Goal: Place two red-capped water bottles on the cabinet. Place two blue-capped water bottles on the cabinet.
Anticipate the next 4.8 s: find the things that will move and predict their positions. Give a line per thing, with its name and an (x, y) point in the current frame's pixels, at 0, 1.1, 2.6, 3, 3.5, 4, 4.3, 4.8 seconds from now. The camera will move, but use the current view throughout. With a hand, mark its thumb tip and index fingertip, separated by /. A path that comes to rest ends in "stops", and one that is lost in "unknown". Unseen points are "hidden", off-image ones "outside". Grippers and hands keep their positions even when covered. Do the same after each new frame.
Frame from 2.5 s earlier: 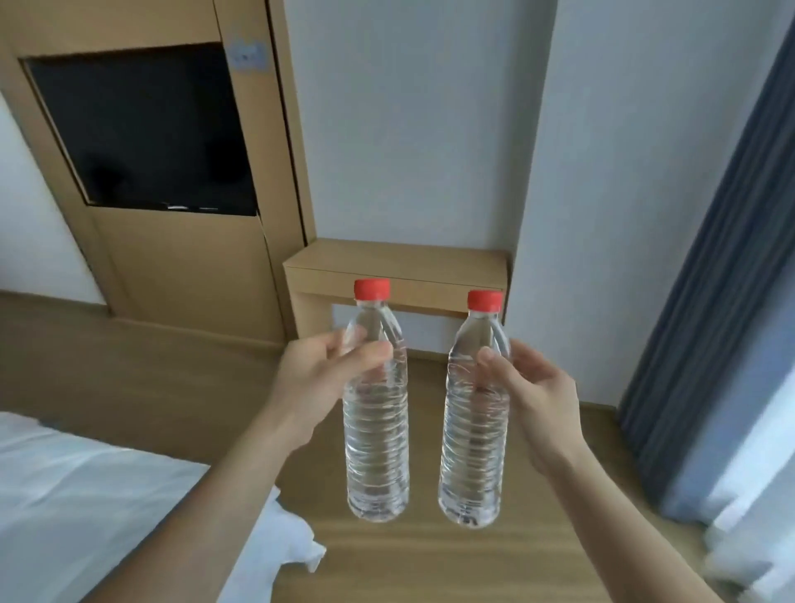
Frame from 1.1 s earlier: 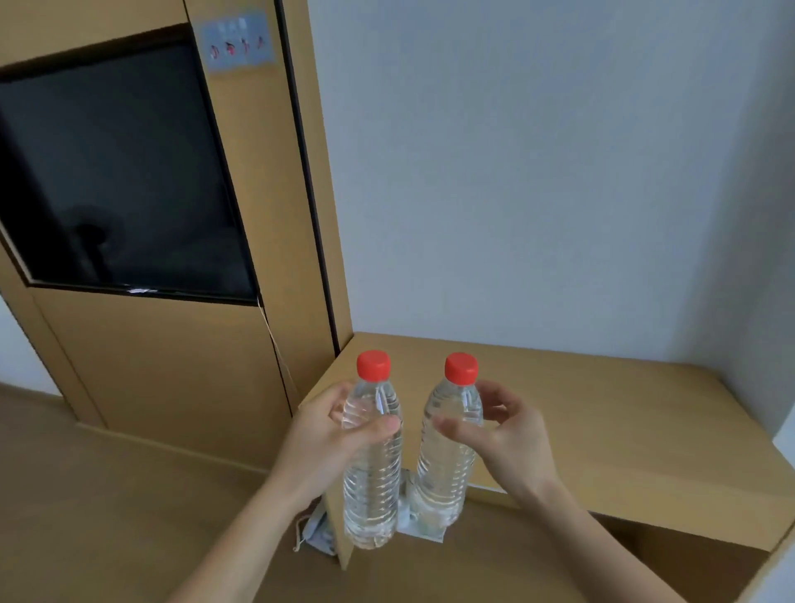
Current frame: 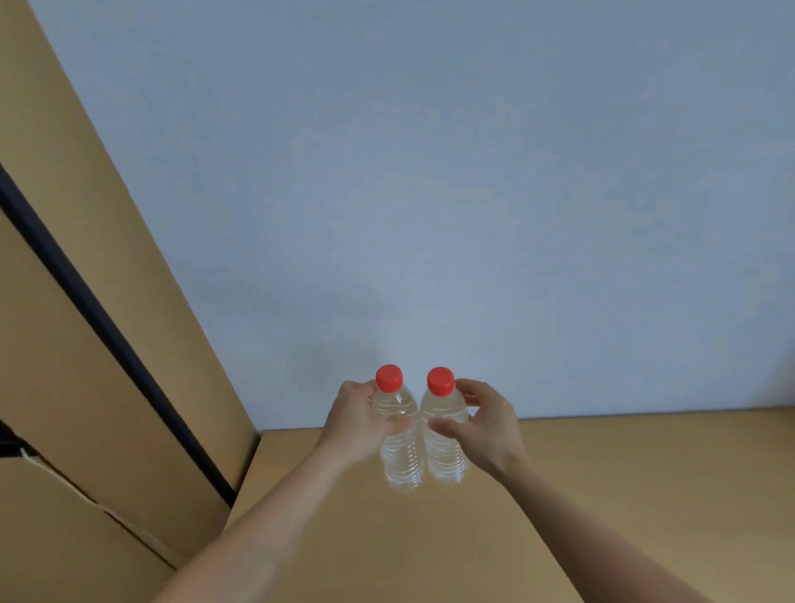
red-capped clear water bottle: (397, 431) (377, 397) stops
red-capped clear water bottle: (443, 426) (413, 381) stops
left hand: (415, 424)/(403, 409) (477, 371)/(475, 349) unknown
right hand: (431, 423)/(446, 385) (545, 395)/(566, 384) unknown

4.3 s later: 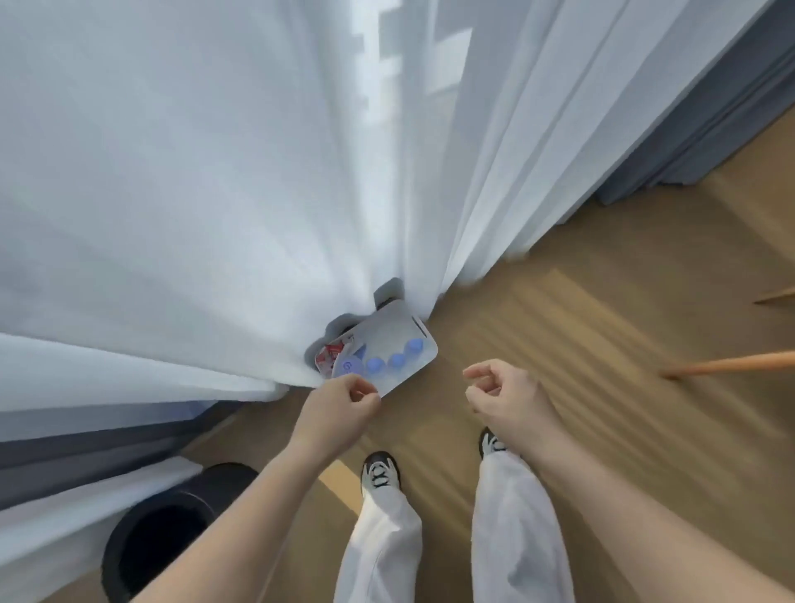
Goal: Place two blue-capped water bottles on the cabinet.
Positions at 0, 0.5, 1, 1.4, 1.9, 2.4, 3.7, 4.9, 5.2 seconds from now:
ribbed water bottle with logo on blue cap: (349, 368) (349, 368) (354, 368) (345, 379) (343, 384) (303, 393) hidden hidden hidden
smooth blue-capped water bottle: (375, 366) (375, 366) (375, 361) (388, 328) (384, 321) (367, 318) hidden hidden hidden
left hand: (372, 395)/(379, 396) (374, 364)/(363, 346) (357, 369)/(345, 354) (354, 381)/(337, 358) (348, 392)/(332, 364) (293, 405)/(218, 366) unknown
right hand: (470, 390)/(459, 377) (428, 344)/(421, 331) (373, 362)/(370, 352) (385, 331)/(384, 313) (379, 327)/(385, 307) (348, 328)/(339, 283) unknown

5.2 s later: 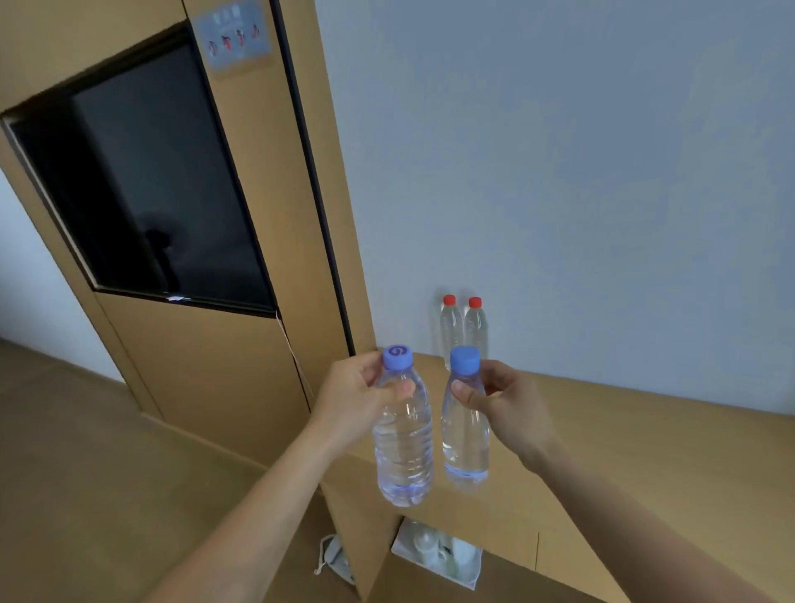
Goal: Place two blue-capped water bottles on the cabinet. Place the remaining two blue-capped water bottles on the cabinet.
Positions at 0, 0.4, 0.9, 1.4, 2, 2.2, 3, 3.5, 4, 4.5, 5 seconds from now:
ribbed water bottle with logo on blue cap: (402, 429) (415, 355) (442, 347) (452, 357) stops
smooth blue-capped water bottle: (465, 418) (447, 348) (468, 354) (473, 360) stops
left hand: (413, 387)/(415, 364) (421, 326)/(421, 313) (446, 324)/(445, 314) (449, 336)/(454, 326) (493, 312)/(496, 311) (601, 380)/(603, 385) unknown
right hand: (454, 386)/(453, 376) (439, 328)/(441, 320) (459, 336)/(468, 331) (465, 345)/(470, 341) (529, 332)/(538, 333) (668, 424)/(678, 426) unknown

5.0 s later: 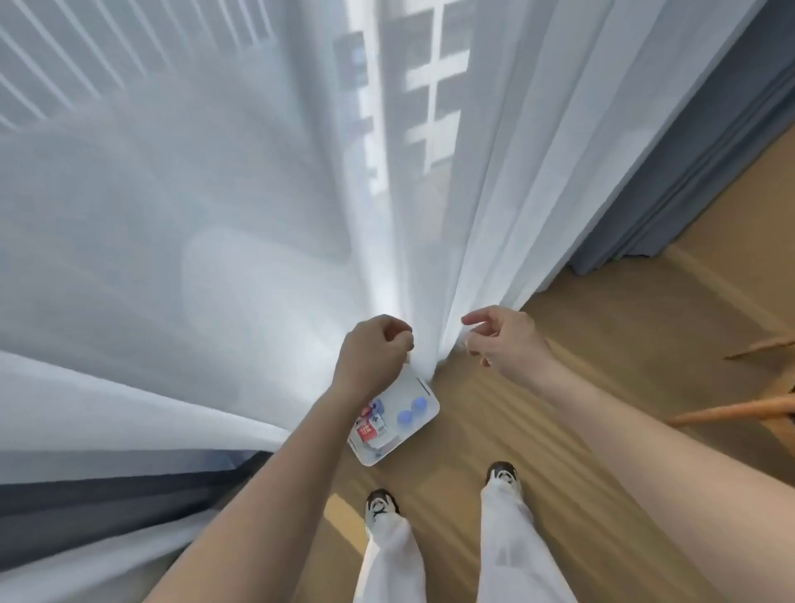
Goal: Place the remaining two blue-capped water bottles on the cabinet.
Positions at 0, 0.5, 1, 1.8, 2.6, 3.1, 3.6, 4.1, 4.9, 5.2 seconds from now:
smooth blue-capped water bottle: (405, 419) (405, 419) (405, 419) (251, 487) hidden hidden hidden hidden hidden hidden
smooth blue-capped water bottle: (419, 407) (419, 407) (419, 406) (347, 340) hidden hidden hidden hidden hidden hidden
left hand: (407, 338)/(418, 338) (403, 410)/(402, 410) (415, 422)/(398, 408) (244, 453)/(195, 423) unknown
right hand: (468, 336)/(461, 324) (436, 390)/(430, 386) (421, 414)/(411, 398) (292, 330)/(274, 333) unknown

